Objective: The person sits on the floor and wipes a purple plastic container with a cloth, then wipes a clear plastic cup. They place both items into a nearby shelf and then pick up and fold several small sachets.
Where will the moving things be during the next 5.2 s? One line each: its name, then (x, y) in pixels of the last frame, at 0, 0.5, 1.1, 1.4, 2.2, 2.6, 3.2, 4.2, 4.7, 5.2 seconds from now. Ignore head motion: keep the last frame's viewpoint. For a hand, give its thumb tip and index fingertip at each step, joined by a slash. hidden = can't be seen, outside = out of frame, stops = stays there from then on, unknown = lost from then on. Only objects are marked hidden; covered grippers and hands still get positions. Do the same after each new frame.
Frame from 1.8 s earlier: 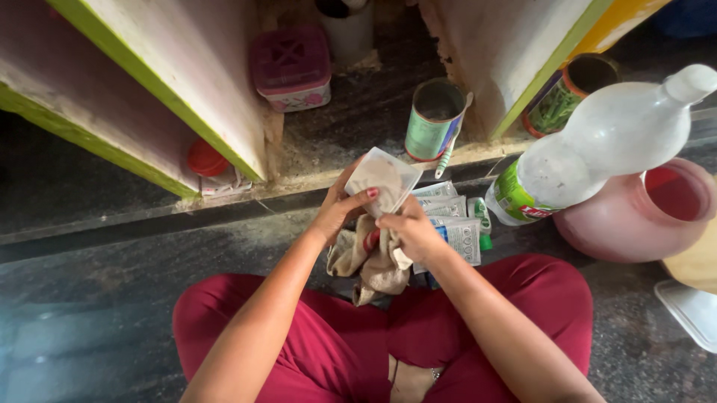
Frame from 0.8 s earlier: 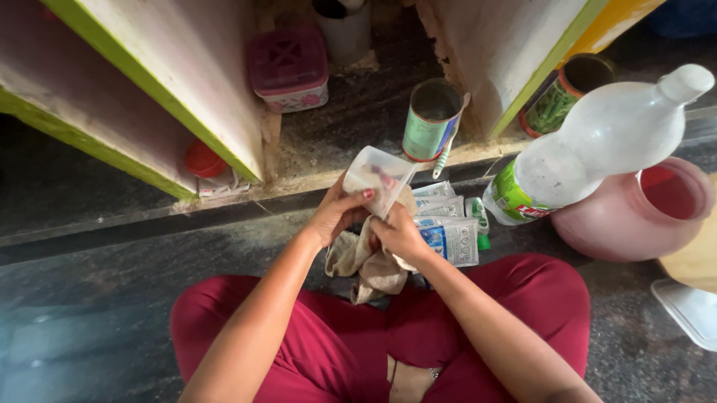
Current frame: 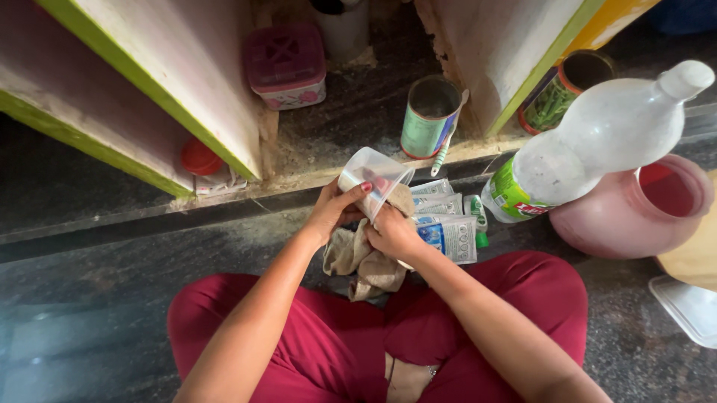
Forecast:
left hand: (364, 186)/(365, 178) (370, 196)/(360, 157) (363, 187)/(362, 172) (367, 192)/(360, 161) (364, 187)/(365, 172) (366, 191)/(367, 175) (363, 186)/(368, 180) (371, 196)/(357, 148) (366, 187)/(361, 161) (368, 194)/(358, 156)
right hand: (369, 228)/(359, 197) (379, 220)/(370, 185) (368, 226)/(359, 199) (374, 221)/(365, 195) (379, 224)/(370, 194) (369, 234)/(361, 205) (366, 226)/(364, 200) (371, 237)/(362, 199) stops

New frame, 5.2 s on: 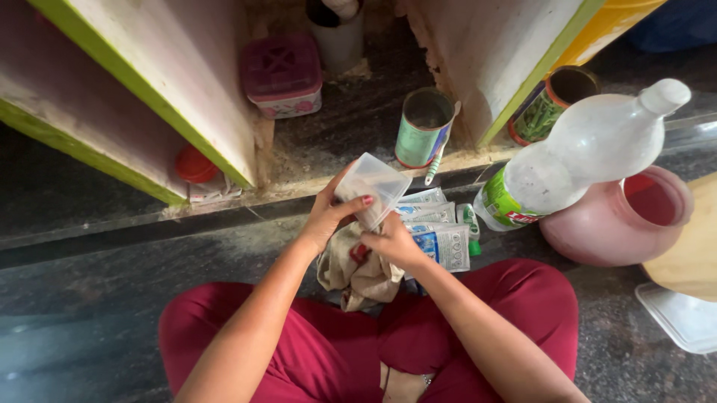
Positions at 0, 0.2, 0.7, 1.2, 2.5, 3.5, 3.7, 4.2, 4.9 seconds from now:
clear plastic cup: (372, 190) (368, 190) (368, 192) (356, 187) (363, 213) (363, 199) (361, 194) (362, 198) (353, 182)
beige cloth with red stripe: (360, 268) (357, 269) (357, 266) (358, 261) (375, 254) (370, 256) (365, 258) (363, 268) (351, 269)
left hand: (366, 202)/(356, 165) (363, 195)/(357, 174) (363, 200)/(352, 162) (354, 188)/(322, 155) (362, 208)/(355, 203) (363, 202)/(371, 188) (369, 210)/(375, 194) (375, 212)/(380, 199) (353, 191)/(362, 192)
right hand: (364, 236)/(356, 211) (362, 237)/(353, 206) (363, 244)/(355, 204) (384, 226)/(372, 196) (411, 195)/(401, 187) (400, 202)/(400, 184) (392, 209)/(398, 186) (385, 213)/(390, 178) (356, 239)/(363, 195)

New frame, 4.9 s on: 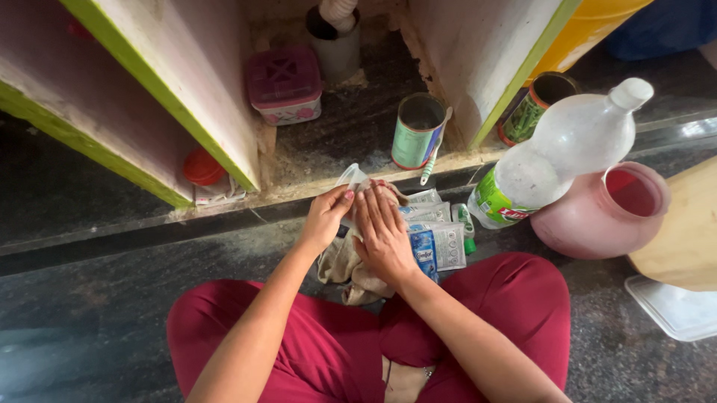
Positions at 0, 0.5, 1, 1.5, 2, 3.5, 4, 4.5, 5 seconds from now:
clear plastic cup: (352, 184) (364, 214) (363, 217) (354, 208) (368, 210) (359, 205) (370, 210) (369, 208) (375, 201)
beige cloth with red stripe: (351, 265) (361, 268) (360, 272) (351, 266) (363, 266) (353, 265) (363, 268) (363, 267) (368, 261)
left hand: (351, 191)/(360, 193) (353, 199)/(366, 204) (361, 207)/(368, 208) (351, 197)/(355, 197) (356, 202)/(368, 209) (359, 197)/(360, 194) (363, 209)/(375, 201) (363, 206)/(373, 198) (355, 204)/(367, 193)
right hand: (355, 238)/(362, 194) (356, 255)/(373, 184) (357, 255)/(380, 183) (347, 259)/(363, 198) (359, 248)/(379, 180) (364, 236)/(370, 189) (366, 249)/(390, 177) (364, 246)/(384, 177) (377, 229)/(377, 189)

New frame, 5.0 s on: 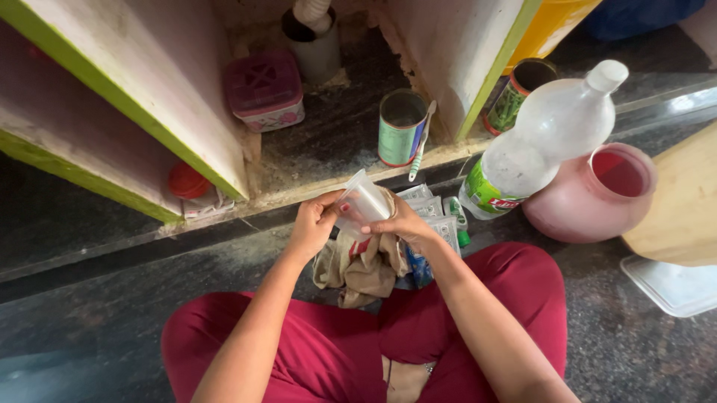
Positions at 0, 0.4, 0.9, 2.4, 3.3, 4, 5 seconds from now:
clear plastic cup: (363, 203) (357, 190) (338, 187) (284, 158) (267, 145) stops
beige cloth with red stripe: (361, 263) (362, 262) (361, 262) (363, 250) (363, 250) (360, 248) (351, 253)
strip of white sachets: (431, 214) (431, 214) (431, 214) (431, 214) (431, 214) (431, 214) (407, 218)
left hand: (344, 207)/(354, 195) (340, 204)/(351, 182) (344, 212)/(355, 187) (274, 185)/(275, 185) (277, 172)/(262, 166) (335, 204)/(344, 178) (303, 186)/(311, 177)
right hand: (366, 231)/(365, 190) (375, 203)/(360, 201) (382, 199)/(367, 190) (375, 201)/(363, 199) (377, 211)/(375, 203) (375, 209)/(364, 189) (422, 239)/(418, 212)

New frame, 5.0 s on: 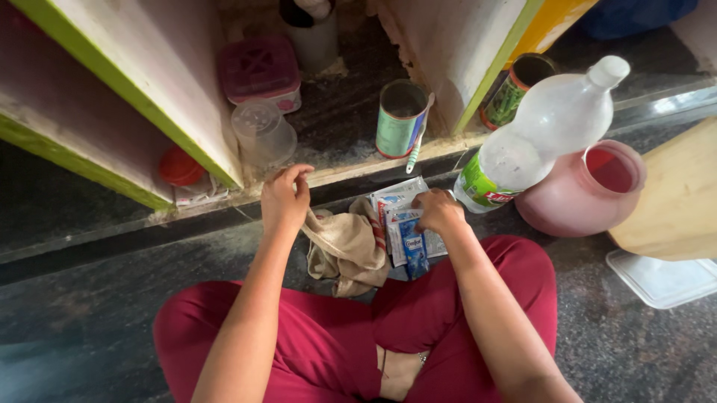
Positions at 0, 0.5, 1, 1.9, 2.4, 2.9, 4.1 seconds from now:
strip of white sachets: (404, 213) (401, 210) (388, 212) (354, 179) (369, 195) (372, 199) (354, 198)
left hand: (301, 179)/(308, 169) (308, 190)/(324, 168) (345, 197)/(347, 170) (285, 158)/(324, 169) (329, 193)/(329, 172) (351, 212)/(344, 199) (333, 188)/(336, 188)
right hand: (418, 234)/(415, 207) (390, 238)/(396, 215) (394, 202)/(396, 196) (382, 142)/(381, 135) (397, 219)/(404, 163) (382, 216)/(407, 176) (379, 219)/(392, 161)

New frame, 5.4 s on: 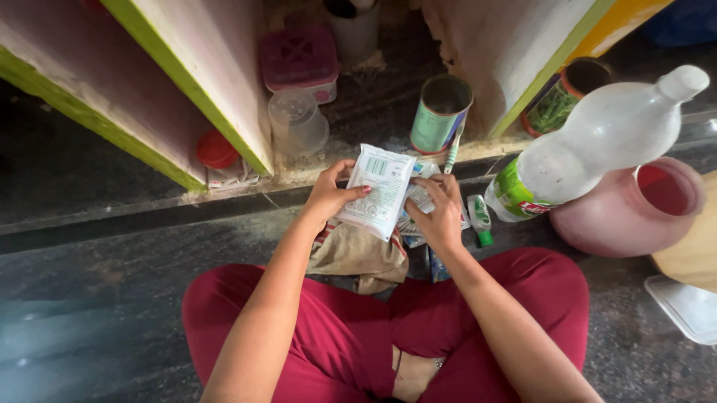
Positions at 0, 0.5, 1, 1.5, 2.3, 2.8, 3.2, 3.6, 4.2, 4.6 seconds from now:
strip of white sachets: (382, 193) (383, 192) (398, 187) (392, 186) (389, 184) (391, 182) (408, 178) (409, 185) (374, 192) (362, 184)
left hand: (372, 192)/(362, 166) (346, 160)/(357, 168) (371, 177)/(374, 166) (360, 161)/(363, 160) (350, 160)/(353, 164) (352, 162)/(355, 164) (354, 160)/(378, 170) (371, 182)/(396, 198) (355, 172)/(351, 144) (337, 163)/(328, 135)
right hand: (410, 202)/(417, 181) (403, 203)/(425, 178) (408, 195)/(414, 189) (416, 189)/(414, 186) (412, 191)/(418, 180) (402, 199)/(405, 189) (418, 188)/(423, 182) (422, 192)/(425, 181) (411, 193)/(440, 161) (397, 203)/(431, 159)

